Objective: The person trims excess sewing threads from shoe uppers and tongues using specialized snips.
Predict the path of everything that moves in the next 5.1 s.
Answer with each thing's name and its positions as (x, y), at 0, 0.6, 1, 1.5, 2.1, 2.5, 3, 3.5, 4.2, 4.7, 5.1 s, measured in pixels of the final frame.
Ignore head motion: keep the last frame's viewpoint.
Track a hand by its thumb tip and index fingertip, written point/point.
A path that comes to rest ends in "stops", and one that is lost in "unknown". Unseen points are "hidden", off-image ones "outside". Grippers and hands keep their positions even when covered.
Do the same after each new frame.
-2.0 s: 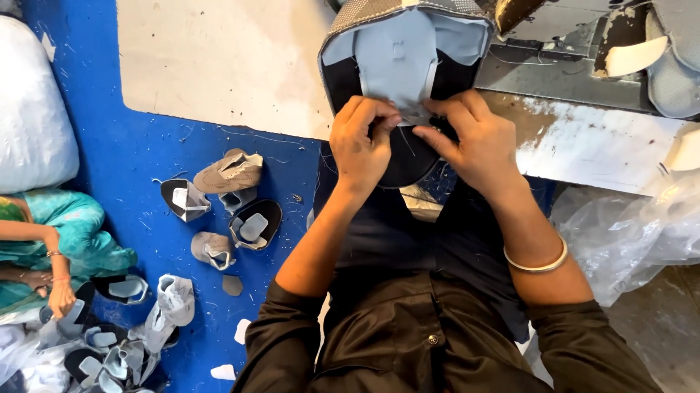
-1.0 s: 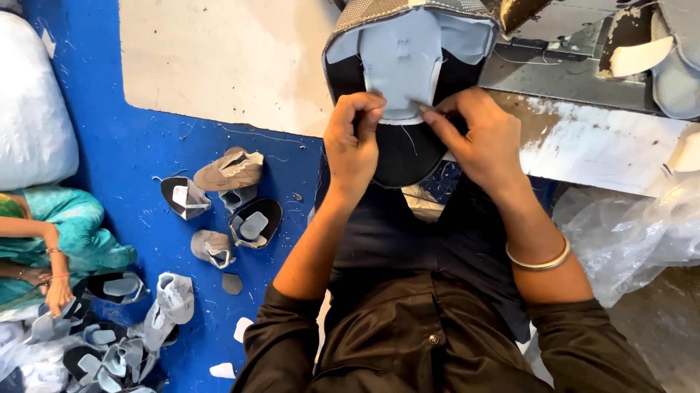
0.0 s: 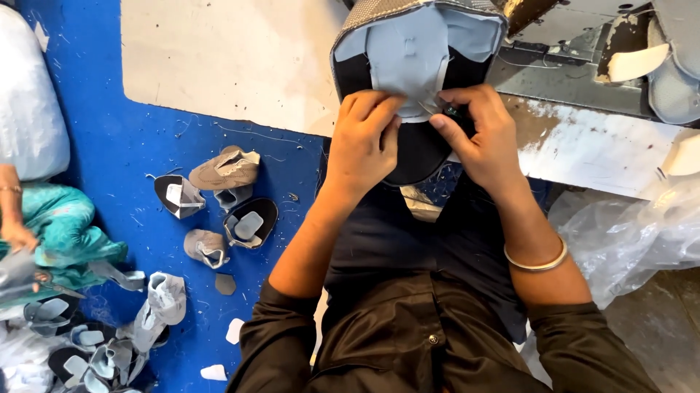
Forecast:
green-handled thread snips: (444, 109) (426, 111) (425, 110) (414, 115) (431, 104) (429, 110) (442, 108) (425, 113) (424, 117) (429, 155) (472, 93)
left hand: (396, 120)/(402, 101) (389, 109)/(389, 97) (379, 112)/(385, 103) (383, 117)/(389, 108) (395, 105)/(389, 89) (380, 103)/(380, 99) (404, 107)/(403, 98) (395, 111)/(397, 102) (375, 113)/(376, 113) (411, 82)/(404, 43) (406, 72)/(405, 65)
right hand: (433, 119)/(447, 99) (420, 124)/(434, 103) (413, 128)/(429, 109) (405, 121)/(416, 108) (425, 114)/(438, 98) (416, 124)/(431, 104) (428, 116)/(447, 95) (421, 122)/(433, 109) (414, 129)/(427, 112) (415, 171)/(425, 142) (484, 99)/(470, 90)

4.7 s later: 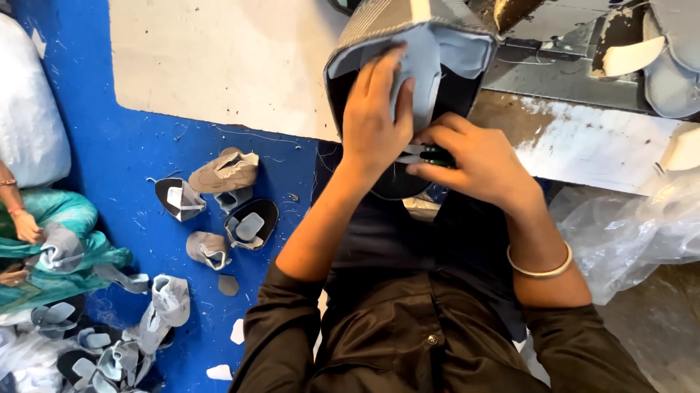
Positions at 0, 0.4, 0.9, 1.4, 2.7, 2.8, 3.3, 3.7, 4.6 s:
green-handled thread snips: (427, 155) (469, 92) (427, 83) (428, 74) (457, 91) (471, 86) (550, 52) (524, 61) (454, 104)
grey knit shoe upper: (409, 87) (411, 90) (404, 91) (402, 89) (390, 93) (390, 84) (423, 77) (406, 85) (401, 104)
left hand: (407, 82)/(398, 43) (402, 71)/(401, 65) (381, 79)/(382, 71) (377, 70)/(374, 41) (377, 173)/(363, 151) (349, 166)/(335, 145) (438, 184)/(443, 158) (380, 106)/(319, 71) (355, 104)/(369, 91)
right hand: (413, 171)/(423, 142) (481, 98)/(467, 89) (415, 92)/(434, 66) (412, 82)/(432, 57) (426, 82)/(445, 82) (452, 71)/(453, 86) (523, 43)/(521, 29) (485, 55)/(497, 41) (436, 105)/(441, 63)

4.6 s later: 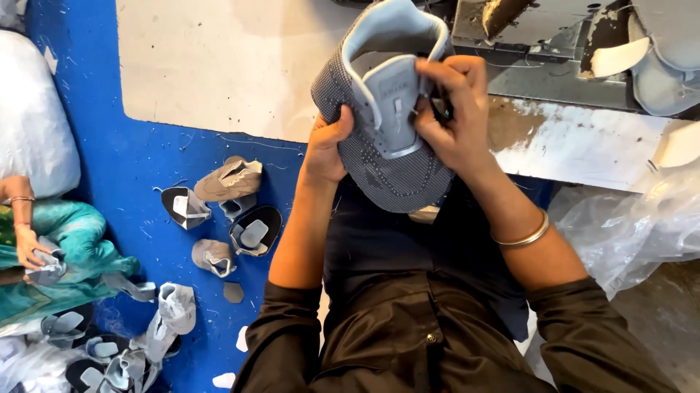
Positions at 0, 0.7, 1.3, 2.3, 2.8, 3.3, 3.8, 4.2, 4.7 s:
green-handled thread snips: (440, 105) (458, 93) (448, 102) (412, 101) (425, 100) (425, 99) (422, 94) (427, 91) (430, 92)
grey knit shoe upper: (389, 107) (388, 102) (386, 100) (383, 92) (395, 91) (400, 89) (392, 87) (396, 84) (399, 81)
left hand: (345, 109)/(359, 96) (367, 112)/(340, 102) (382, 98)/(379, 100) (365, 105)/(359, 106) (400, 102)/(397, 71) (391, 88)/(391, 65) (375, 99)/(368, 91) (388, 81)/(393, 57) (379, 78)/(376, 67)
right hand: (423, 106)/(425, 66) (421, 96)/(433, 85) (421, 108)/(433, 63) (397, 109)/(422, 98) (411, 98)/(434, 85) (412, 99)/(432, 84) (409, 101)/(428, 86) (414, 97)/(434, 80) (414, 96)/(438, 81)

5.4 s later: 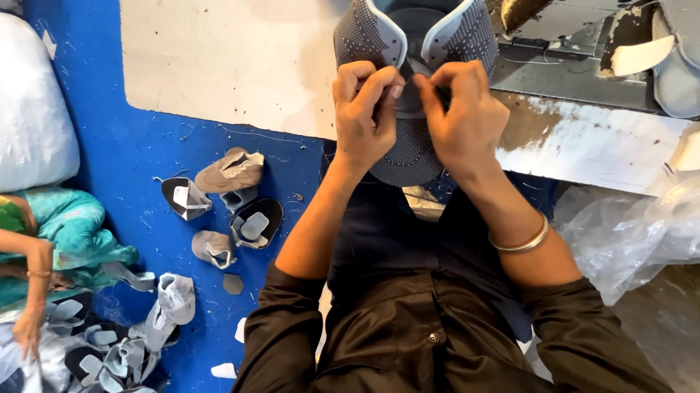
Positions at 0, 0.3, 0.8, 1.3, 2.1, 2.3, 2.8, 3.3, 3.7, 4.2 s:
green-handled thread snips: (430, 83) (499, 56) (490, 76) (492, 79) (524, 78) (535, 71) (457, 86) (391, 105) (439, 87) (527, 77)
grey knit shoe upper: (413, 79) (409, 85) (308, 115) (115, 213) stops
grey knit shoe upper: hidden hidden outside outside (376, 144) (367, 230) (359, 197) (364, 194) (335, 171) (393, 84)
grey knit shoe upper: hidden hidden hidden hidden outside outside (428, 9) (428, 9) outside hidden
left hand: (396, 85)/(396, 79) (367, 112)/(333, 102) (287, 190)/(273, 167) (363, 77)/(342, 29) (339, 196)/(346, 178) (311, 249)/(319, 232) (327, 221)/(333, 201) (334, 223)/(341, 200) (318, 214)/(326, 189) (475, 201)/(479, 167)
right hand: (417, 81)/(441, 81) (486, 68)/(509, 55) (471, 68)/(490, 58) (479, 67)/(479, 77) (510, 64)/(496, 73) (517, 62)/(501, 71) (448, 94)/(449, 77) (380, 112)/(390, 91) (423, 90)/(434, 74) (504, 68)/(511, 71)

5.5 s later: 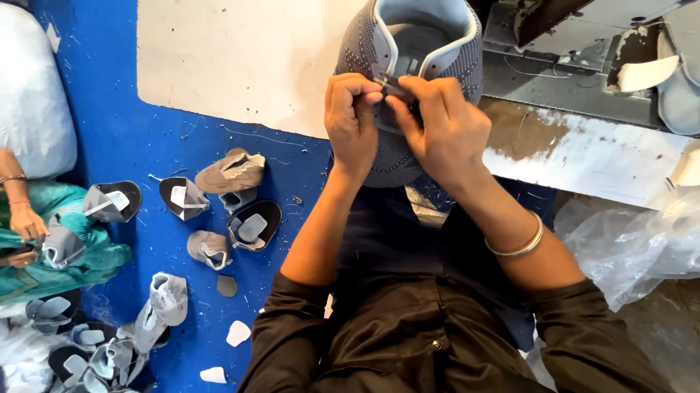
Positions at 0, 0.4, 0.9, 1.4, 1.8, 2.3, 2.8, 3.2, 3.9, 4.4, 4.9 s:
green-handled thread snips: (398, 91) (502, 67) (529, 85) (518, 89) (437, 142) (432, 141) (435, 139) (414, 141) (451, 111) (467, 115) (478, 106)
grey knit shoe upper: (410, 87) (415, 88) (415, 88) (414, 91) (413, 93) (414, 94) (409, 93) (406, 94) (410, 94) (342, 94) (379, 89)
left hand: (376, 86)/(370, 90) (327, 93)/(342, 87) (374, 104)/(369, 87) (411, 141)/(424, 137) (397, 126)/(396, 131) (389, 126)/(392, 132) (375, 128)/(364, 112) (374, 125)/(371, 124) (305, 159)/(307, 157) (322, 169)/(304, 150) (404, 179)/(426, 152)
right hand: (390, 101)/(407, 81) (510, 80)/(499, 60) (551, 95)/(519, 73) (539, 94)/(515, 74) (423, 151)/(442, 130) (419, 147)/(434, 131) (417, 147)/(437, 128) (404, 147)/(420, 130) (452, 124)/(455, 104) (461, 124)/(455, 121) (446, 110)/(462, 79)

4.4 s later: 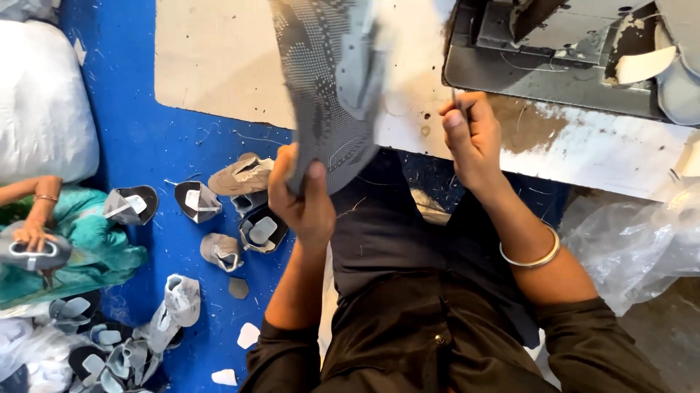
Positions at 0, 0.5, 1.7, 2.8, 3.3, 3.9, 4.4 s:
green-handled thread snips: (457, 107) (467, 97) (489, 110) (439, 116) (426, 121) (418, 128) (398, 122)
grey knit shoe upper: (330, 87) (370, 86) (373, 86) (392, 93) stops
left hand: (316, 161)/(298, 143) (399, 173)/(419, 145) (403, 132)/(372, 102) (392, 130)/(396, 126) (383, 121)/(381, 120) (366, 132)/(364, 131) (373, 130)/(368, 129)
right hand: (452, 116)/(447, 114) (436, 103)/(451, 72) (504, 118)/(472, 92) (426, 130)/(442, 104) (416, 130)/(433, 118) (406, 138)/(421, 114) (390, 134)/(404, 114)

